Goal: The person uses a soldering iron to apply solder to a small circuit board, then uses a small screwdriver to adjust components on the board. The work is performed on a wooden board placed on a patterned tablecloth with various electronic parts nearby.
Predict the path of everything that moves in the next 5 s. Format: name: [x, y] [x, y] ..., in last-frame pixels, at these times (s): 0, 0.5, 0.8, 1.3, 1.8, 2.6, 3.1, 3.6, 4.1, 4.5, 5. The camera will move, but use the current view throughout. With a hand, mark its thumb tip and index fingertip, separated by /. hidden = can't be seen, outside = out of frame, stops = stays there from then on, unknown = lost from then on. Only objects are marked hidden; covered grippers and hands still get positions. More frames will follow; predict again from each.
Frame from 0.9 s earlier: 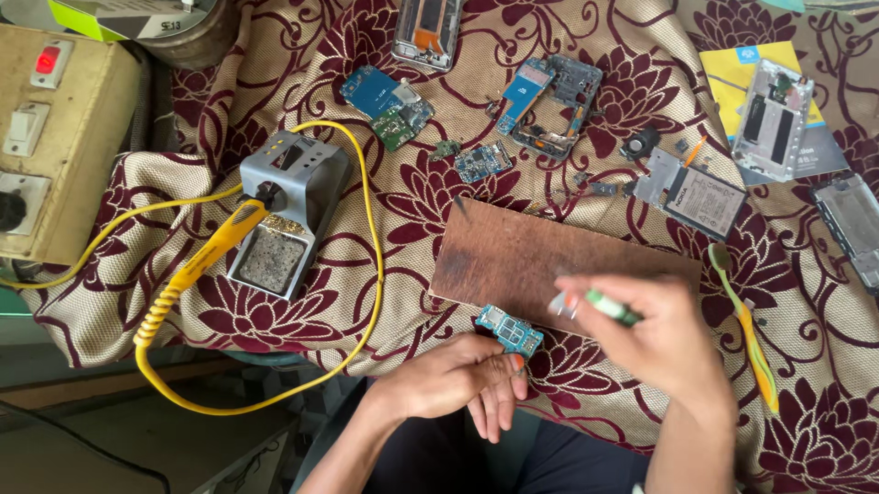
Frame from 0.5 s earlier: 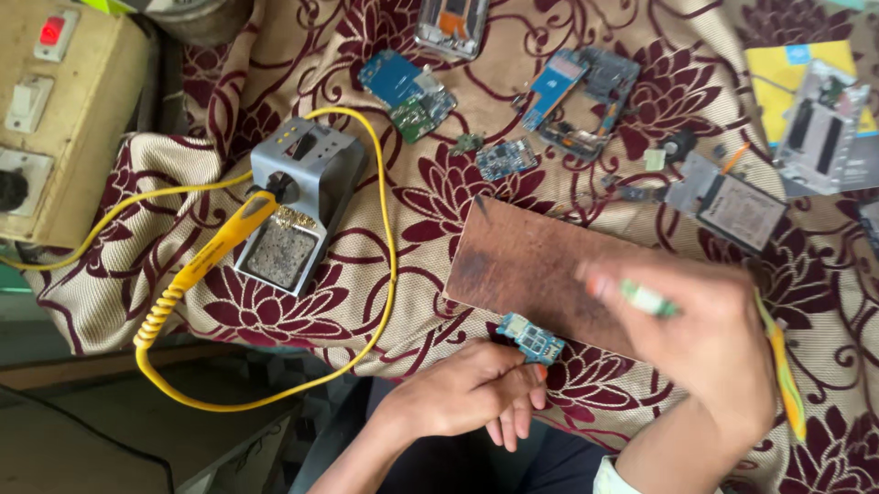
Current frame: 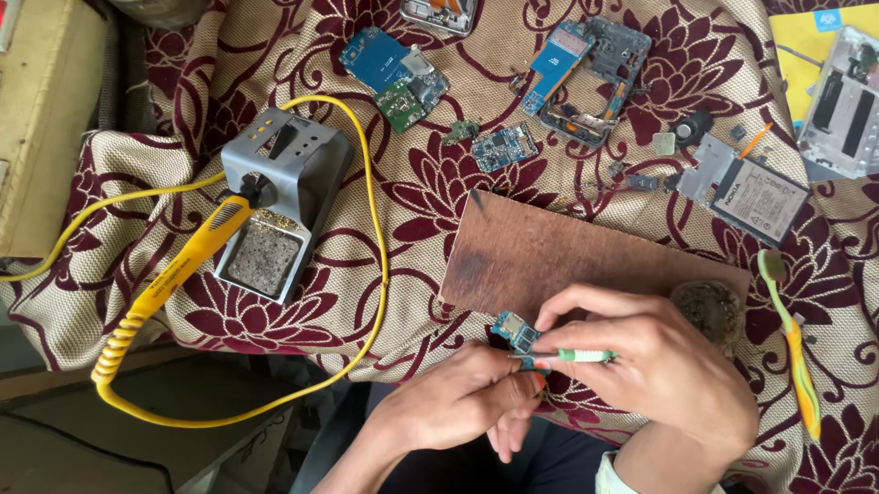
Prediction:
small blue circuit board with metal shield frames: [519, 338] [497, 322] [494, 310] [499, 302] [494, 299] [499, 293] [514, 281] [498, 270] [521, 276] [547, 285] [526, 300]
small green and white screwdriver: [574, 355] [539, 349] [533, 343] [549, 325] [542, 338] [514, 346] [540, 332] [520, 312] [545, 336] hidden hidden
left hand: [531, 378]/[520, 418] [505, 376]/[503, 417] [487, 341]/[514, 355] [492, 329]/[500, 375] [489, 325]/[500, 363] [480, 311]/[484, 364] [506, 309]/[508, 342] [483, 288]/[469, 350] [508, 300]/[502, 351] [538, 315]/[546, 295] [505, 293]/[515, 315]
right hand: [552, 366]/[543, 339] [544, 341]/[536, 329] [544, 335]/[537, 320] [524, 318]/[533, 303] [582, 379]/[549, 317] [547, 334]/[516, 351] [537, 344]/[545, 321] [542, 314]/[529, 288] [554, 306]/[529, 322] [575, 325]/[581, 285] [560, 333]/[537, 323]

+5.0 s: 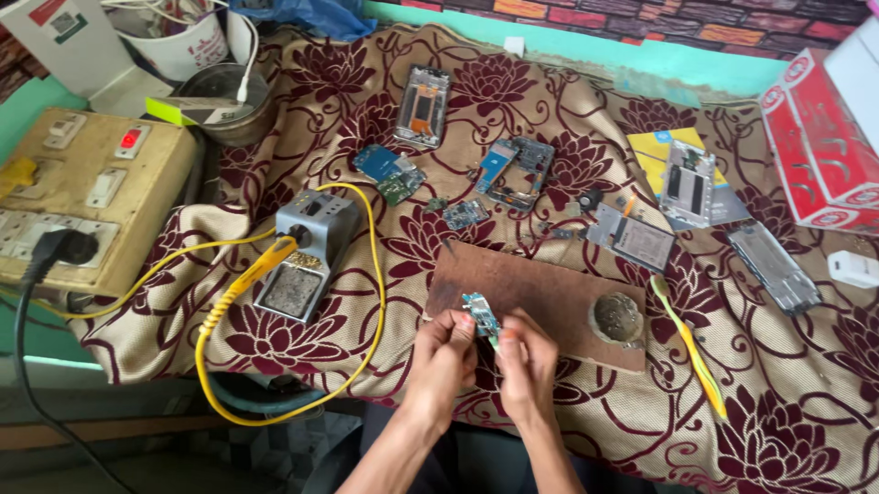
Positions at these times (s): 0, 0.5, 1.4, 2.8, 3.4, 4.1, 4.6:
small blue circuit board with metal shield frames: [482, 316] [473, 313] [456, 303] [438, 297] [438, 296] [438, 305] [438, 306]
small green and white screwdriver: hidden hidden [496, 314] [481, 313] [474, 311] [470, 320] [466, 326]
left hand: [468, 313]/[476, 328] [460, 313]/[472, 330] [465, 327]/[469, 330] [442, 312]/[457, 316] [448, 311]/[459, 318] [444, 316]/[458, 333] [440, 311]/[447, 338]
right hand: [505, 332]/[492, 336] [484, 330]/[490, 335] [482, 317]/[476, 295] [482, 319]/[472, 301] [473, 315]/[467, 300] [465, 306]/[461, 288] [460, 318]/[463, 293]

